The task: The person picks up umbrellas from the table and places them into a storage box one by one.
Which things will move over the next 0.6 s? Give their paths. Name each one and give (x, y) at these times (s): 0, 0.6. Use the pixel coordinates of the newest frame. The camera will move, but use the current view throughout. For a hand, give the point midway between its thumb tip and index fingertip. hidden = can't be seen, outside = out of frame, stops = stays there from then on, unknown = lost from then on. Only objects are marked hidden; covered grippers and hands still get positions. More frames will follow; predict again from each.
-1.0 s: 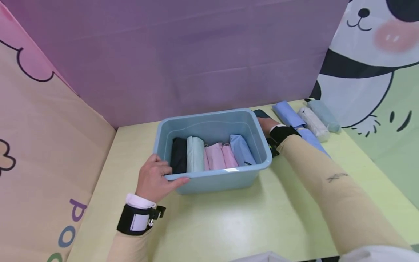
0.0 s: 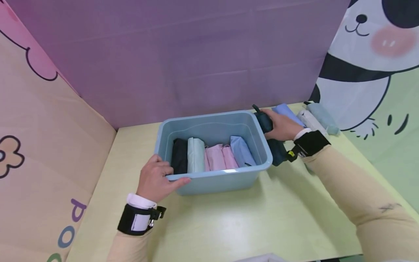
dark teal folded umbrella: (271, 138) (278, 130)
right hand: (262, 122) (270, 113)

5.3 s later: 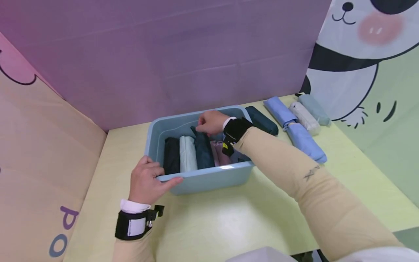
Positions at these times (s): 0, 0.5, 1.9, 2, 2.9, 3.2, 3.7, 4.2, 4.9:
dark teal folded umbrella: (263, 122) (263, 122) (263, 122) (263, 122) (258, 118) (258, 118) (261, 116) (270, 98) (284, 55)
right hand: (199, 129) (197, 116) (257, 98) (257, 102) (258, 120) (259, 120) (261, 117) (268, 98) (269, 64)

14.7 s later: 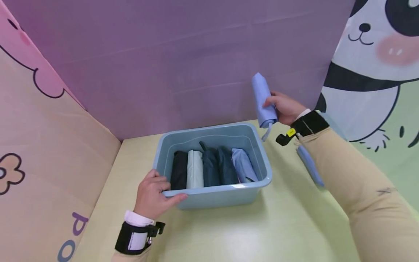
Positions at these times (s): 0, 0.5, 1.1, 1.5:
periwinkle blue folded umbrella: (263, 100) (242, 105) (227, 133) hidden
right hand: (263, 99) (235, 99) (223, 117) unknown

